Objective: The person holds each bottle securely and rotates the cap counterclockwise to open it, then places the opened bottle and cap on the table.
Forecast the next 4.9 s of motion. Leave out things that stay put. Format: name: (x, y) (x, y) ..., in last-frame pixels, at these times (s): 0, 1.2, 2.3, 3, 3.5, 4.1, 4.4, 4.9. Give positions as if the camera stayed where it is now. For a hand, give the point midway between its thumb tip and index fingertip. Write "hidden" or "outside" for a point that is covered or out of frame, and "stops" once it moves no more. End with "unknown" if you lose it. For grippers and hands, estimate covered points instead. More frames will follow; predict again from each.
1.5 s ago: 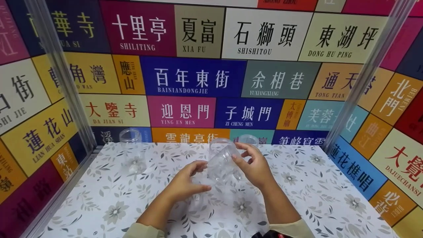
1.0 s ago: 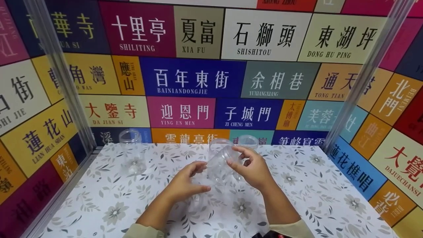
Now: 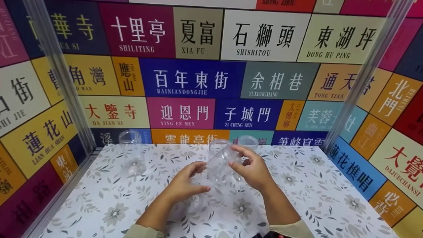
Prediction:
slim clear plastic bottle: hidden (202, 162) (167, 151) (158, 152) stops
small clear bottle cap: (230, 153) (237, 150) (275, 154) (288, 161) (283, 171) (281, 173) stops
right hand: (234, 152) (242, 144) (276, 149) (290, 155) (289, 164) (286, 169) (286, 169) (286, 166)

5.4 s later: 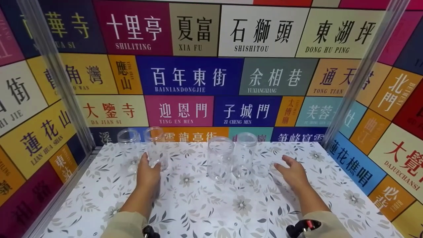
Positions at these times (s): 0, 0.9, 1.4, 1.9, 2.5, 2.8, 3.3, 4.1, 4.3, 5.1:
left hand: (156, 154) (175, 155) (190, 157) (204, 158) (215, 158) (216, 159) (221, 160) (220, 163) stops
right hand: (282, 156) (275, 150) (268, 149) (265, 148) (260, 148) (258, 148) (257, 149) (247, 149) (243, 149) (230, 147)

